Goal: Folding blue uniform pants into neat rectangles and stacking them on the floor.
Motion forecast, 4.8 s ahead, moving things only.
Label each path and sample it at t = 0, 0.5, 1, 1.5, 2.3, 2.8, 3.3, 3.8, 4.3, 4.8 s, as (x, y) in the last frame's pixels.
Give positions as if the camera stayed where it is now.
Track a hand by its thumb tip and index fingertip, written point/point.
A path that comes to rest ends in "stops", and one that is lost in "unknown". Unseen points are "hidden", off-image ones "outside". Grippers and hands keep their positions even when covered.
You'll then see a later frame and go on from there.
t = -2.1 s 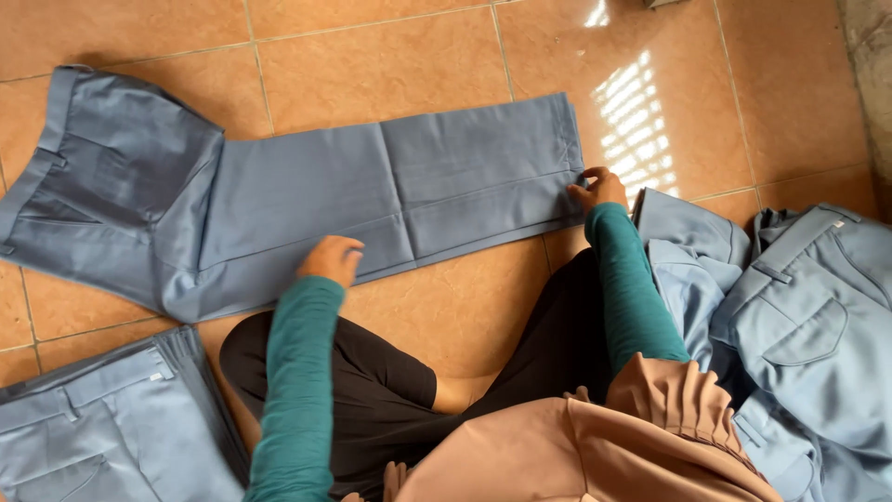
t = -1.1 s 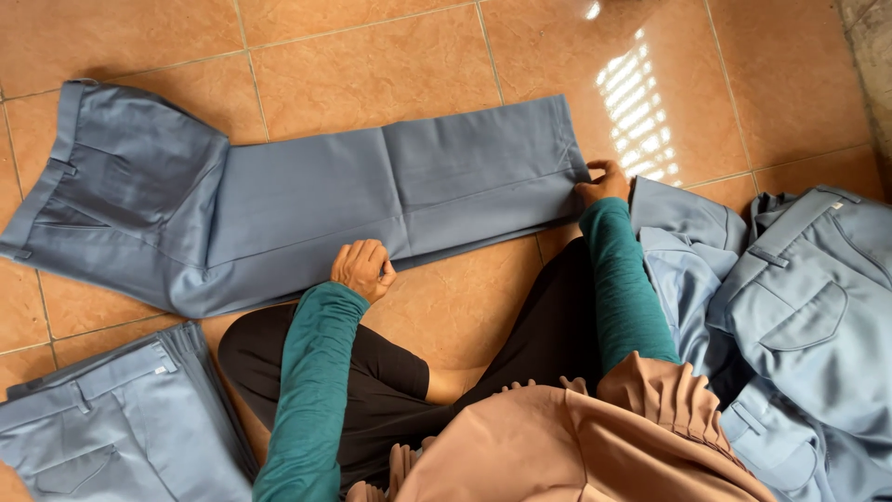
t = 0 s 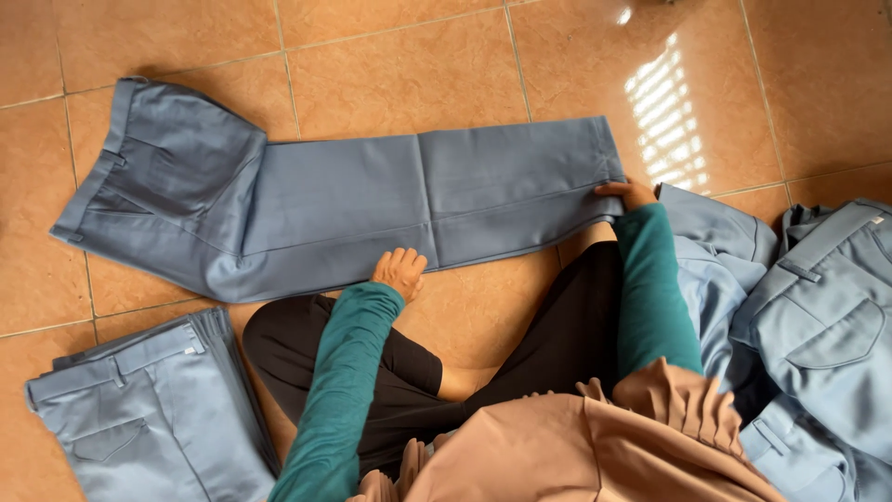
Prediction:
blue uniform pants: (339, 206) (460, 178) (382, 183) (378, 187) (397, 182) (401, 208) (444, 200) (455, 200) (441, 204) (445, 208)
left hand: (420, 277)/(417, 271) (532, 259)/(552, 241) (378, 203)/(378, 196) (446, 203)/(439, 175) (453, 273)/(423, 221) (501, 292)/(486, 286) (484, 287)/(491, 282) (385, 240)/(373, 215) (417, 238)/(400, 215) (398, 243)/(379, 221)
right hand: (602, 193)/(618, 176) (702, 115)/(703, 82) (433, 192)/(438, 167) (521, 174)/(531, 150) (577, 191)/(598, 180) (418, 195)/(434, 149) (531, 244)/(510, 208) (532, 241)/(526, 202) (461, 241)/(460, 212) (517, 197)/(534, 176)

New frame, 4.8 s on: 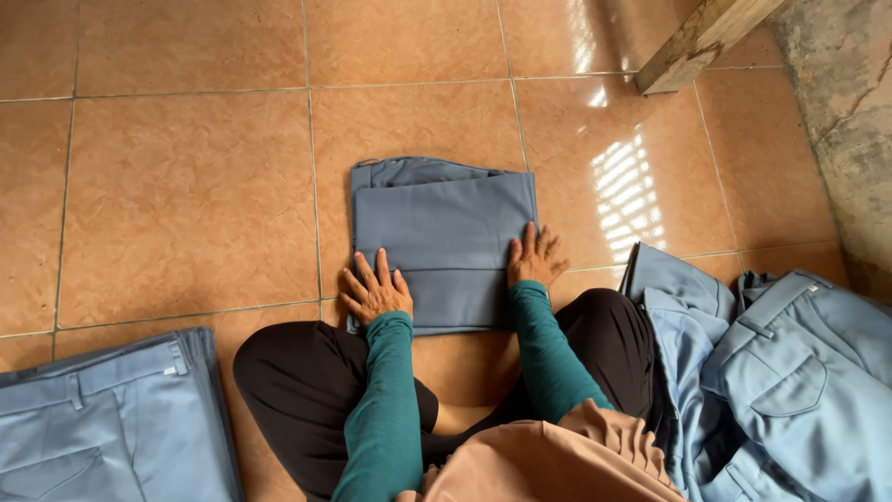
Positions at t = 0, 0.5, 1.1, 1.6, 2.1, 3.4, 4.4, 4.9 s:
blue uniform pants: (443, 245) (444, 243) (442, 243) (444, 243) (438, 231) (394, 281) (441, 245) (442, 298)
left hand: (397, 274)/(380, 252) (394, 276)/(380, 250) (392, 273)/(379, 248) (391, 274)/(379, 248) (386, 264)/(372, 242) (381, 285)/(372, 273) (446, 306)/(421, 317) (414, 357)/(393, 335)
right hand: (510, 241)/(525, 224) (464, 218)/(466, 193) (480, 221)/(491, 209) (522, 189)/(523, 169) (463, 310)/(481, 266) (473, 324)/(464, 306) (490, 279)/(492, 273) (541, 255)/(537, 254)

